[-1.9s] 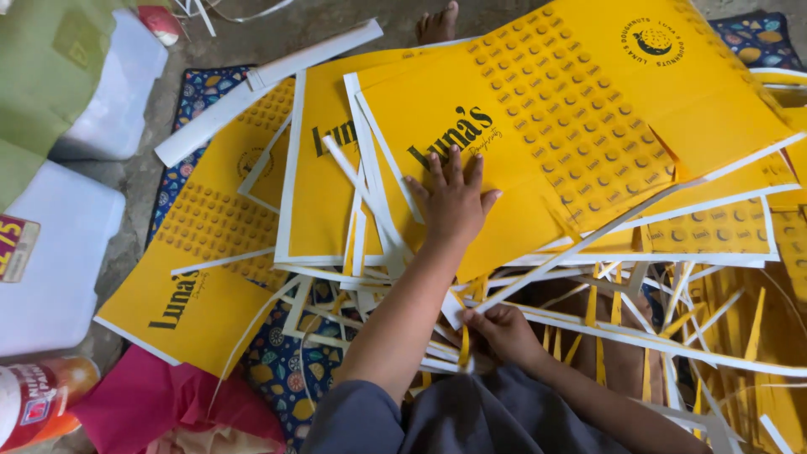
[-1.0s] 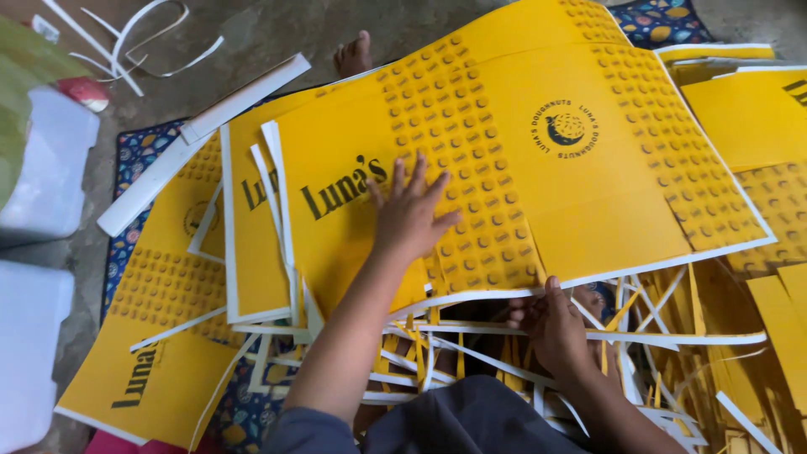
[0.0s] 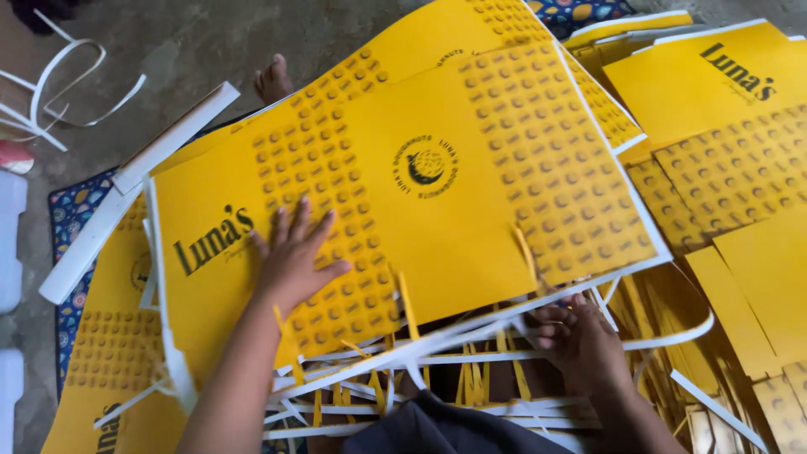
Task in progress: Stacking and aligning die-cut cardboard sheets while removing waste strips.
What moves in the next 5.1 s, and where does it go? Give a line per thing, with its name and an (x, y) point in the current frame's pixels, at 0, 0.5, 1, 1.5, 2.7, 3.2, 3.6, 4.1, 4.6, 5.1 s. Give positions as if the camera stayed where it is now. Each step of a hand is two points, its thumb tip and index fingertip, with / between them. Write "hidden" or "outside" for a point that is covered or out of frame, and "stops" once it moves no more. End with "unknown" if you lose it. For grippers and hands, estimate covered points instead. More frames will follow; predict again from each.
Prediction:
yellow printed cardboard sheet: (391, 214) (394, 220) (397, 226) (459, 240) (337, 209) (338, 223) (343, 218) (343, 222) (357, 212) (319, 202)
long white waste strip: (517, 310) (514, 318) (527, 331) (567, 352) (505, 327) (514, 312) (505, 322) (502, 355) (529, 312) (576, 344)
left hand: (350, 262)/(333, 209) (341, 273)/(327, 218) (333, 271)/(329, 218) (378, 248)/(382, 205) (426, 242)/(402, 191) (405, 276)/(391, 224) (402, 275)/(389, 229) (398, 279)/(391, 231) (398, 280)/(391, 232) (417, 233)/(384, 194)
right hand: (578, 299)/(560, 302) (549, 310)/(543, 323) (595, 338)/(570, 337) (700, 321)/(691, 323) (472, 371)/(486, 393) (522, 310)/(505, 312) (496, 322)/(499, 341) (515, 337)/(511, 353) (536, 290)/(535, 307) (578, 336)/(590, 332)

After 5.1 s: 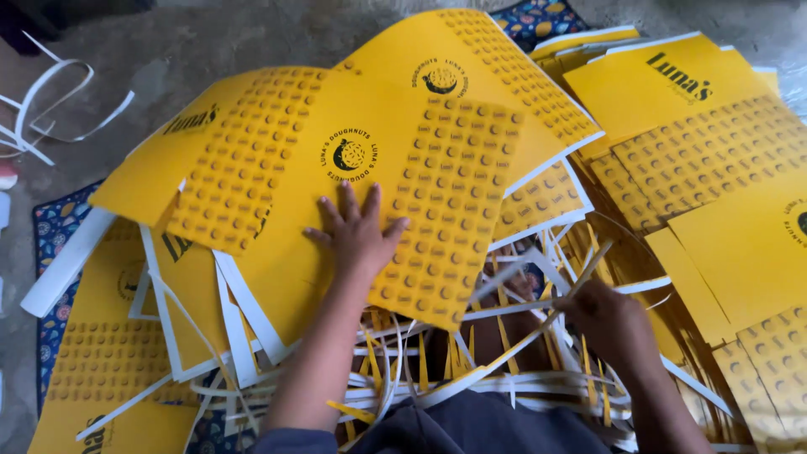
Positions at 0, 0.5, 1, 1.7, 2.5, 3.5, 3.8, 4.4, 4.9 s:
yellow printed cardboard sheet: (319, 177) (340, 177) (356, 183) (499, 173) (754, 211) (574, 122) stops
yellow printed cardboard sheet: (422, 66) (422, 66) (422, 66) (422, 66) (422, 66) (274, 249) (222, 283) (188, 302) (255, 273)
long white waste strip: (555, 313) (582, 338) (513, 377) hidden hidden hidden hidden hidden hidden
left hand: (406, 217)/(374, 185) (460, 271)/(438, 208) (483, 310)/(506, 266) (539, 342)/(551, 299) (441, 268)/(429, 228) (345, 331)/(310, 294) (324, 344)/(301, 308) (289, 324)/(289, 314) (103, 371)/(159, 301)
right hand: (557, 308)/(568, 304) (641, 269)/(756, 267) (550, 280)/(549, 254) (688, 296)/(693, 282) outside (545, 261)/(546, 241) (427, 296)/(407, 277) (382, 275)/(353, 264) (446, 314)/(424, 317)

